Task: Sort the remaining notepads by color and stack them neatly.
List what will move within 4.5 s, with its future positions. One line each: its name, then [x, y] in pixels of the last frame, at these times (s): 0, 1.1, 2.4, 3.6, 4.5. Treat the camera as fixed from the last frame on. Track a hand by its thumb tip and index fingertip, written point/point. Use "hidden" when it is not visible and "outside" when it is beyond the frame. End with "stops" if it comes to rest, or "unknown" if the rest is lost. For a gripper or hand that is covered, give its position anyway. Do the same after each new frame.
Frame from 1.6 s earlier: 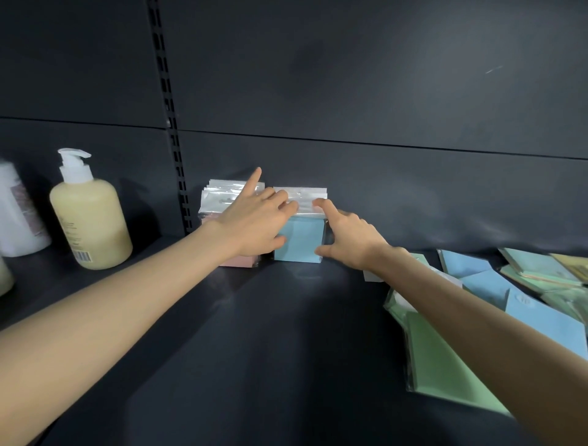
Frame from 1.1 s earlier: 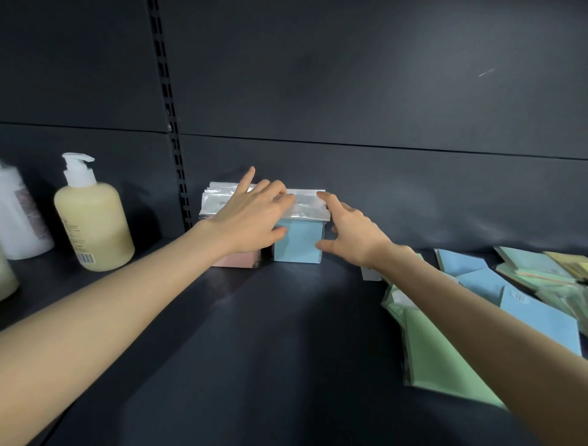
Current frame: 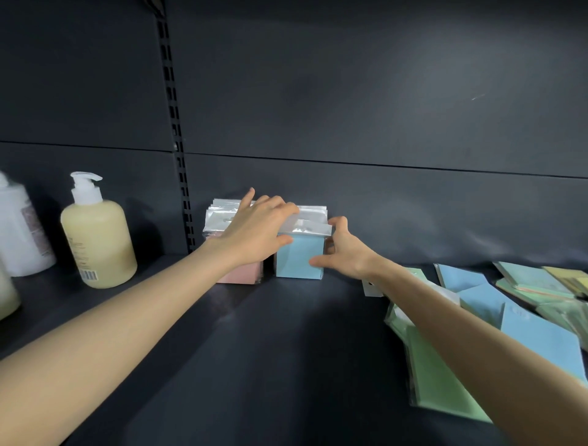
left hand: [292, 231]/[298, 205] [293, 233]/[298, 218] [295, 239]/[302, 221] [402, 272]/[387, 254] [414, 295]/[400, 265]
right hand: [308, 260]/[323, 228] [307, 264]/[302, 245] [308, 265]/[321, 247] [432, 284]/[429, 262] [423, 290]/[414, 269]

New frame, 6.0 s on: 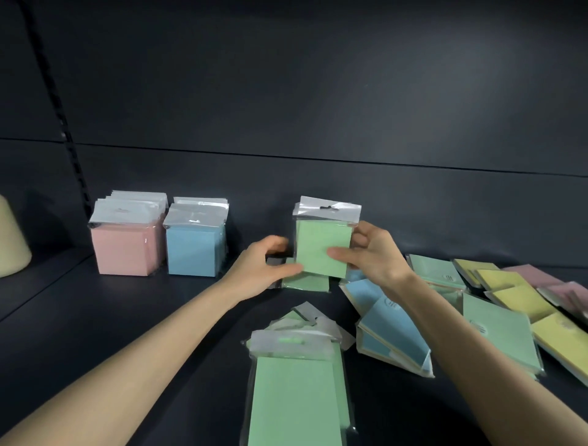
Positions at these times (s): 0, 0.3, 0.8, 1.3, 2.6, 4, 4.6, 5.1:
green notepad pack with hang tab: [323, 241] [338, 245] [336, 240] [329, 243] [277, 239] [266, 237] stops
green notepad pack with hang tab: [306, 280] [305, 276] [295, 275] [273, 254] [274, 243] [264, 241] stops
left hand: [303, 265]/[293, 239] [303, 283]/[287, 248] [295, 293]/[292, 240] [274, 250]/[264, 207] [266, 239]/[274, 212] [241, 234]/[257, 225] [265, 251]/[272, 233] [295, 406]/[275, 307]
right hand: [329, 253]/[330, 230] [342, 256]/[345, 235] [341, 251]/[344, 229] [331, 253]/[336, 232] [282, 257]/[291, 237] [281, 260]/[290, 238] [300, 262]/[307, 241] [321, 391]/[330, 336]

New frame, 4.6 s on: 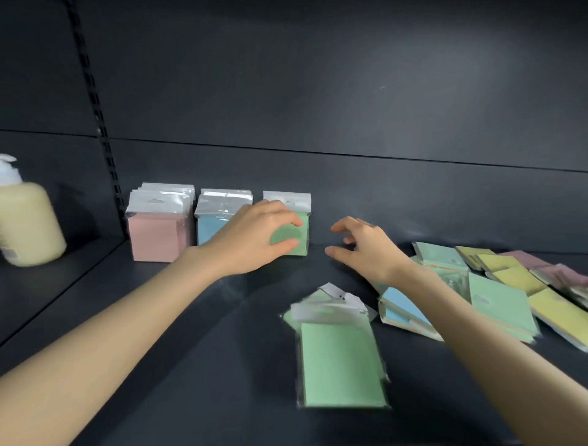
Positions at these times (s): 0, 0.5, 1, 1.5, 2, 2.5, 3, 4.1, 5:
bunch of green notepads with hang tabs: [338, 354] [335, 349] [321, 341] [308, 301] [293, 286] [298, 241] [280, 244] [291, 246] [286, 234]
left hand: [298, 236]/[302, 220] [341, 361]/[309, 285] [323, 367]/[292, 289] [305, 322]/[304, 273] [272, 298]/[268, 262] [281, 248]/[276, 234] [268, 248]/[259, 237] [272, 236]/[270, 197] [280, 232]/[289, 199]
right hand: [326, 246]/[330, 228] [363, 348]/[363, 306] [345, 361]/[359, 282] [327, 311]/[342, 278] [312, 296]/[324, 267] [314, 246]/[321, 228] [299, 248]/[304, 229] [304, 248]/[311, 227] [296, 251]/[303, 225]

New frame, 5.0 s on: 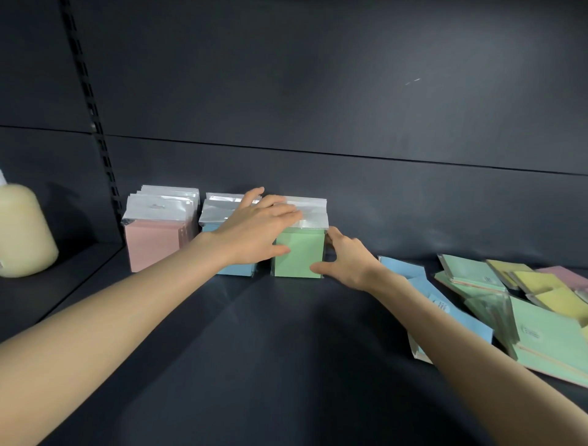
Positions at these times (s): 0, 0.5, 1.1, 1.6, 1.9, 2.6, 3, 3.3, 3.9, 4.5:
blue wrapped notepad: [455, 313] [455, 313] [455, 313] [455, 313] [454, 329] [433, 255] [445, 256] [452, 259] [467, 250] [435, 280]
blue wrapped notepad: [415, 294] [415, 294] [415, 294] [415, 294] [415, 294] [415, 294] [420, 298] [418, 296] [401, 271] [409, 286]
left hand: [294, 243]/[304, 206] [291, 242]/[302, 208] [312, 222]/[321, 189] [419, 295]/[403, 273] [473, 335]/[416, 317] [427, 263]/[421, 250] [436, 297]/[400, 278] [437, 297]/[390, 293] [404, 249]/[404, 244] [418, 258]/[395, 237]
right hand: [311, 264]/[318, 235] [312, 264]/[319, 243] [353, 243]/[364, 208] [447, 293]/[441, 269] [463, 326]/[450, 295] [447, 251]/[444, 224] [456, 258]/[455, 240] [458, 255]/[465, 246] [476, 237]/[492, 233] [436, 283]/[437, 256]

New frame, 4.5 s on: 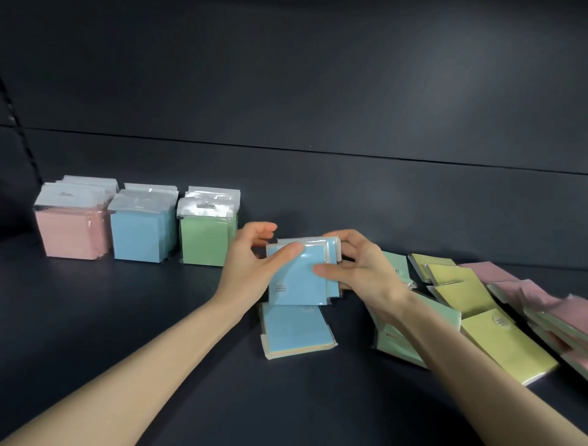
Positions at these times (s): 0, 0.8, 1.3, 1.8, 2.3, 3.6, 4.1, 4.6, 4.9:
blue wrapped notepad: [317, 267] [340, 237] [348, 229] [310, 256] [302, 259] [306, 266] [311, 268] stops
blue wrapped notepad: [299, 273] [336, 240] [344, 232] [307, 262] [302, 262] [306, 267] stops
blue wrapped notepad: [310, 268] [315, 269] [292, 258] [294, 268] [299, 266] [304, 275] stops
blue wrapped notepad: [296, 328] [296, 328] [296, 328] [296, 328] [296, 328] [295, 330] [262, 279] [298, 282] [301, 279]
left hand: [296, 244]/[280, 224] [318, 265]/[296, 242] [288, 267]/[287, 219] [285, 265]/[281, 221] [293, 262]/[292, 226] [287, 347]/[279, 308] [249, 271]/[248, 227] [298, 269]/[295, 228] [289, 301]/[274, 271]
right hand: [313, 269]/[320, 243] [344, 234]/[353, 220] [352, 229]/[364, 215] [319, 246]/[313, 239] [308, 267]/[320, 216] [317, 277]/[314, 249] [319, 278]/[318, 249] [305, 277]/[311, 250] [307, 278]/[312, 249]

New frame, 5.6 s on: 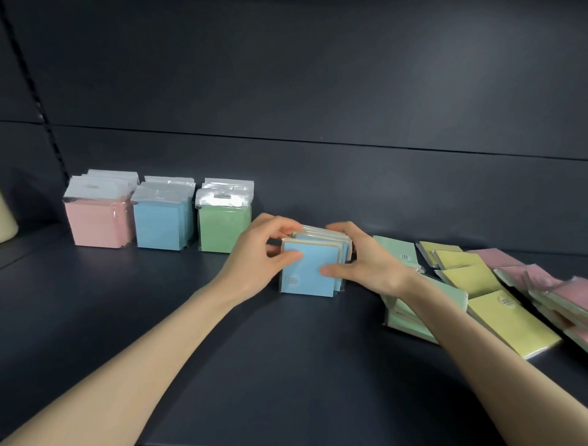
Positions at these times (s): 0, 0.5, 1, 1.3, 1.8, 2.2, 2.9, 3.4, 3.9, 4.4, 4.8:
blue wrapped notepad: [319, 255] [312, 258] [311, 258] [310, 258] [307, 255] [296, 241] [280, 222] [282, 222] [289, 222] [290, 223] [296, 228]
blue wrapped notepad: [316, 258] [311, 260] [310, 261] [309, 261] [306, 258] [295, 243] [280, 225] [281, 225] [289, 225] [289, 226] [295, 231]
blue wrapped notepad: [313, 262] [310, 263] [310, 264] [309, 264] [306, 261] [295, 245] [279, 226] [281, 226] [288, 226] [289, 227] [294, 232]
blue wrapped notepad: [308, 268] [309, 267] [309, 268] [308, 268] [305, 264] [294, 248] [280, 228] [281, 228] [288, 228] [287, 229] [293, 234]
left hand: [299, 252]/[304, 229] [303, 272]/[289, 218] [300, 268]/[296, 229] [299, 266]/[292, 225] [295, 255]/[291, 207] [287, 237]/[297, 209] [271, 217]/[276, 199] [275, 216]/[275, 205] [278, 215]/[285, 199] [274, 214]/[284, 199] [304, 207]/[312, 188]
right hand: [319, 271]/[323, 231] [319, 271]/[333, 209] [320, 268]/[320, 228] [317, 269]/[316, 228] [315, 264]/[313, 229] [304, 248]/[304, 215] [296, 229]/[294, 197] [299, 229]/[295, 199] [308, 228]/[303, 199] [310, 225]/[309, 196] [345, 216]/[349, 189]

